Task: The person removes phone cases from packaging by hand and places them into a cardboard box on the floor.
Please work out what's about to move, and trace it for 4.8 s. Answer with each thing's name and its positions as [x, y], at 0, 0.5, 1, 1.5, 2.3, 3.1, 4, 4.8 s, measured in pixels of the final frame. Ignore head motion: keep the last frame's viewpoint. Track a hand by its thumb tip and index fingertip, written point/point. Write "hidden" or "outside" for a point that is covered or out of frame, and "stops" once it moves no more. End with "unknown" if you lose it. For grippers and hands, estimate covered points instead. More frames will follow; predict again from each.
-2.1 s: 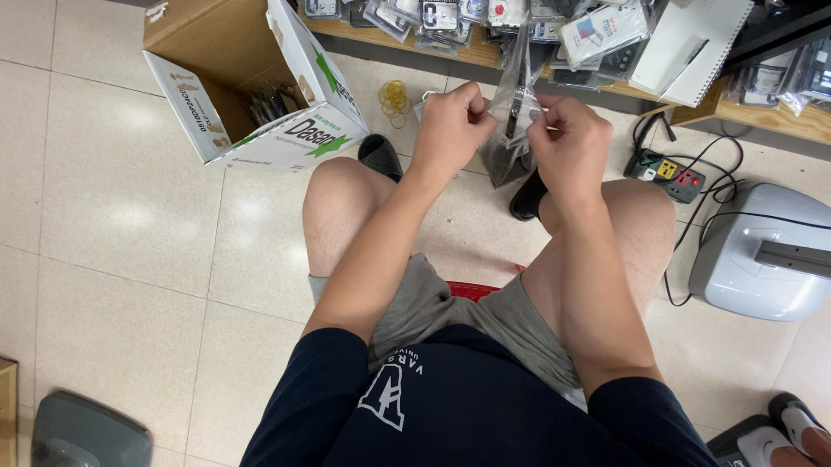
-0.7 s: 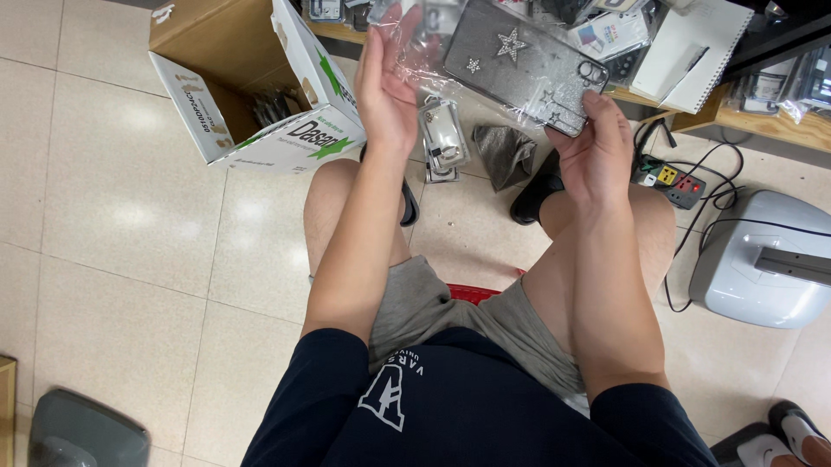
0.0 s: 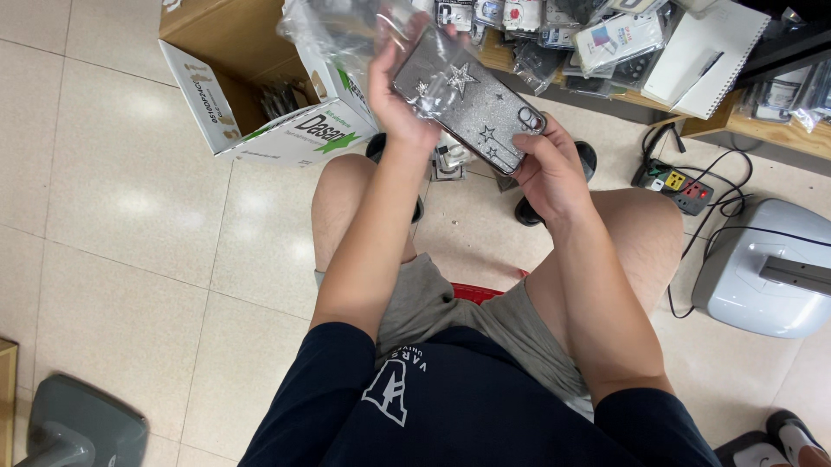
glittery star phone case: [467, 99] [472, 117] [472, 106] [455, 82] [524, 100] [510, 157] [536, 166] [531, 174]
clear plastic zip bag: [364, 32] [346, 39] [372, 34] [432, 63] [522, 96] [514, 147] [538, 155] [530, 166]
left hand: [398, 43]/[432, 24] [354, 27]/[367, 14] [386, 24]/[401, 23] [434, 54]/[467, 44] [453, 59]/[500, 119] [497, 99]/[493, 101] [517, 124]/[517, 117] [521, 137]/[522, 133]
right hand: [513, 139]/[518, 123] [540, 146]/[530, 133] [543, 141]/[515, 146] [507, 132]/[501, 120] [572, 103]/[563, 100] [563, 111]/[571, 113] [572, 99]/[574, 109] [534, 117]/[532, 127]

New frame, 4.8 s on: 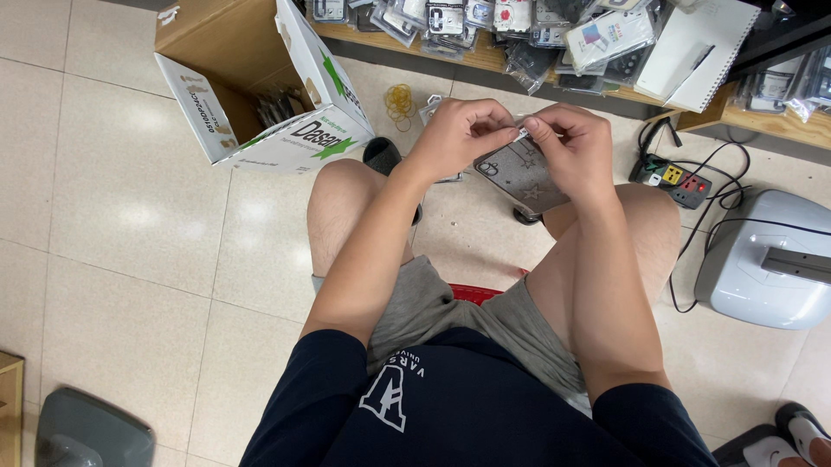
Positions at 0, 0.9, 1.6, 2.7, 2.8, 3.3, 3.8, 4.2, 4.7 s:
glittery star phone case: [526, 173] [522, 179] [530, 163] [508, 153] [502, 154] [487, 131] [479, 131] [482, 133] [473, 125]
clear plastic zip bag: [525, 165] [519, 171] [527, 154] [509, 146] [505, 144] [493, 128] [487, 130] [490, 129] [483, 121]
left hand: [515, 136]/[516, 133] [499, 122]/[492, 122] [495, 117]/[485, 120] [495, 108]/[486, 110] [501, 104]/[497, 92] [504, 105]/[494, 107] [508, 109]/[498, 107] [510, 107]/[497, 109] [492, 92]/[484, 96]
right hand: [528, 116]/[526, 126] [510, 152]/[519, 151] [525, 131]/[534, 128] [530, 119]/[533, 125] [541, 111]/[543, 115] [528, 114]/[533, 119] [526, 110]/[530, 115] [529, 107]/[535, 112] [529, 120]/[530, 119]

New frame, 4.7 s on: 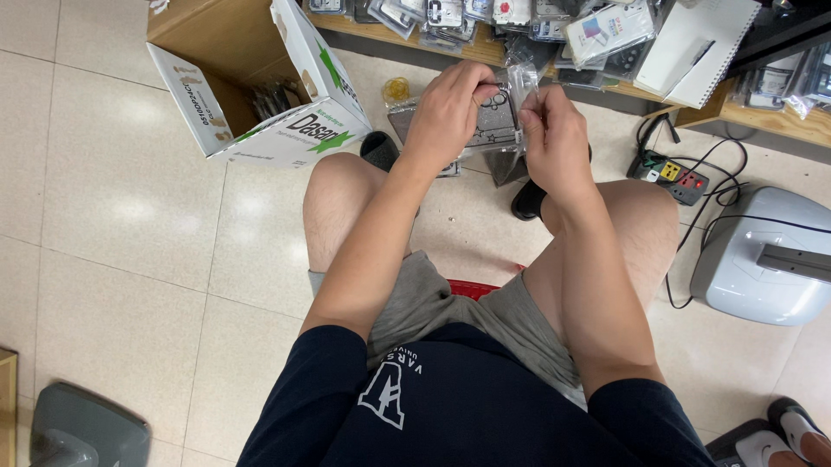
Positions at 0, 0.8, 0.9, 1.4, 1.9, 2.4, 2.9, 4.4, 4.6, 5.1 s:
glittery star phone case: [473, 121] [476, 102] [476, 110] [459, 106] [415, 44] [356, 34] [342, 34] [501, 140] [508, 144] [508, 147]
clear plastic zip bag: [483, 117] [486, 94] [485, 100] [468, 98] [413, 39] [345, 24] [330, 25] [501, 141] [507, 146] [508, 149]
stack of packaged IRIS phone cases: [448, 167] [448, 167] [448, 167] [448, 167] [448, 167] hidden hidden [736, 8] [709, 25] [725, 7]
left hand: [493, 87]/[485, 91] [472, 67]/[467, 65] [480, 88]/[467, 75] [442, 87]/[444, 77] [376, 40]/[373, 28] [328, 63]/[317, 57] [313, 69]/[308, 70] [486, 71]/[495, 89] [497, 75]/[493, 98] [504, 85]/[501, 86]
right hand: [530, 116]/[531, 115] [533, 106]/[530, 107] [547, 97]/[544, 96] [514, 105]/[521, 98] [485, 169]/[490, 175] [451, 142]/[459, 144] [432, 125]/[435, 127] [704, 78]/[688, 45] [683, 88]/[676, 59] [695, 62]/[675, 27]

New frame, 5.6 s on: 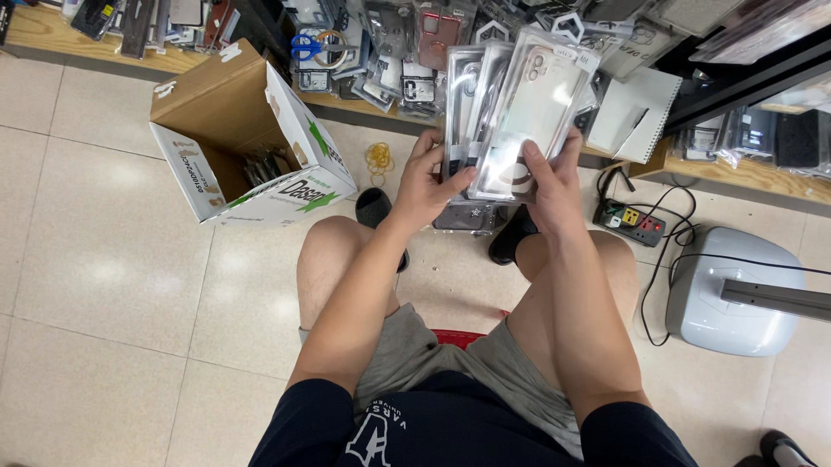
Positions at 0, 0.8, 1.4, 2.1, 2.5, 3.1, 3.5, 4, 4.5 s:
glittery star phone case: [464, 215] [422, 130] [411, 121] hidden hidden [470, 152] [479, 151] [489, 154] [473, 157]
clear plastic zip bag: [464, 217] [422, 118] [409, 111] hidden hidden [470, 147] [479, 146] [489, 148] [472, 152]
stack of packaged IRIS phone cases: [522, 119] [648, 100] [572, 108] [459, 146] [477, 155] [447, 156] [455, 155] [466, 161] [451, 162]
left hand: [473, 165]/[463, 159] [409, 134]/[421, 115] [392, 118]/[364, 107] [463, 148]/[456, 123] [470, 141]/[437, 116] [435, 140]/[450, 124] [455, 162]/[436, 102] [477, 200]/[449, 109] [463, 157]/[451, 118]
right hand: [533, 143]/[569, 128] [647, 121]/[658, 111] [572, 137]/[584, 121] [507, 164]/[518, 112] [487, 167]/[510, 123] [461, 268]/[472, 147] [467, 227]/[485, 149] [497, 198]/[490, 135] [473, 198]/[473, 138]

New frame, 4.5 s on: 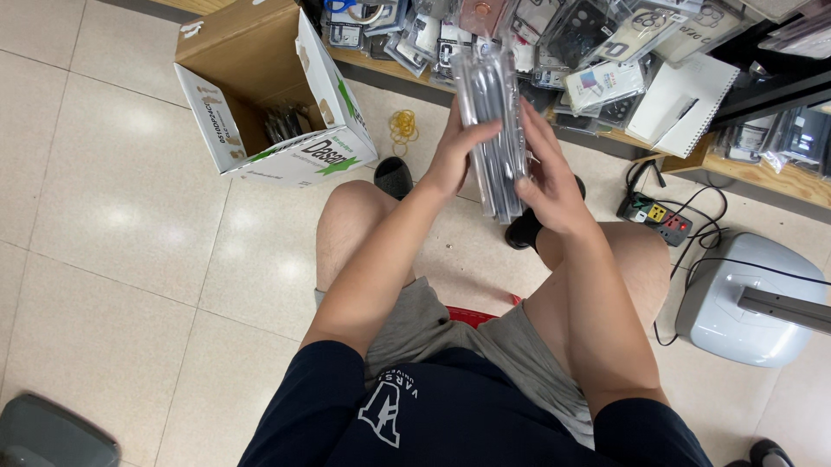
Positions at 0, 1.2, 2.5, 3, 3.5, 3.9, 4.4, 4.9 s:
glittery star phone case: [514, 130] [519, 128] [493, 147] [530, 127] [510, 127] [502, 131] [461, 127] [451, 120]
clear plastic zip bag: [514, 125] [520, 123] [492, 133] [532, 111] [512, 115] [503, 122] [457, 119] [445, 112]
stack of packaged IRIS phone cases: [493, 132] [496, 131] [475, 138] [483, 128] [505, 130] [522, 123] [480, 128] [471, 118]
left hand: [503, 130]/[493, 86] [503, 144]/[493, 85] [453, 107]/[464, 100] [504, 118]/[489, 99] [496, 113]/[469, 86] [497, 102]/[471, 88] [509, 117]/[489, 106] [501, 125]/[497, 107]
right hand: [511, 173]/[518, 108] [509, 217]/[523, 110] [514, 166]/[508, 166] [545, 149]/[540, 120] [500, 170]/[562, 108] [511, 158]/[537, 134] [529, 183]/[500, 126] [534, 186]/[504, 130]

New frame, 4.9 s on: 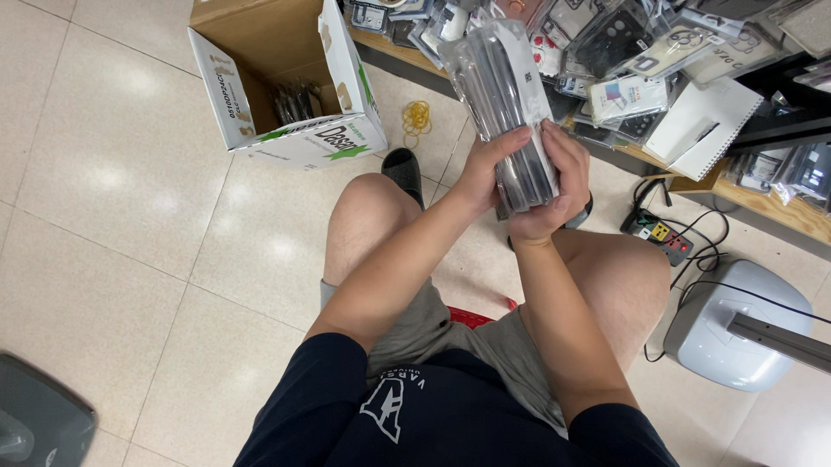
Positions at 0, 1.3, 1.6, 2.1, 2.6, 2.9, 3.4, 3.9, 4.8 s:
stack of packaged IRIS phone cases: [504, 119] [292, 57] [341, 81] [337, 99] [340, 107] [338, 109] [340, 117] [339, 98] [332, 99]
yellow rubber band: hidden hidden hidden [421, 137] [443, 134] [441, 144] [443, 153] [443, 166] [450, 143]
left hand: [533, 130]/[527, 109] [288, 67]/[300, 38] [339, 84]/[358, 68] [330, 120]/[342, 97] [337, 133]/[352, 108] [344, 133]/[359, 110] [345, 133]/[361, 127] [350, 127]/[351, 97] [344, 131]/[349, 102]
right hand: [569, 200]/[541, 137] [456, 172]/[463, 175] [416, 158]/[418, 152] [441, 175]/[421, 157] [440, 166]/[434, 144] [440, 171]/[439, 153] [443, 159]/[447, 151] [447, 164]/[448, 164] [453, 142]/[452, 141]

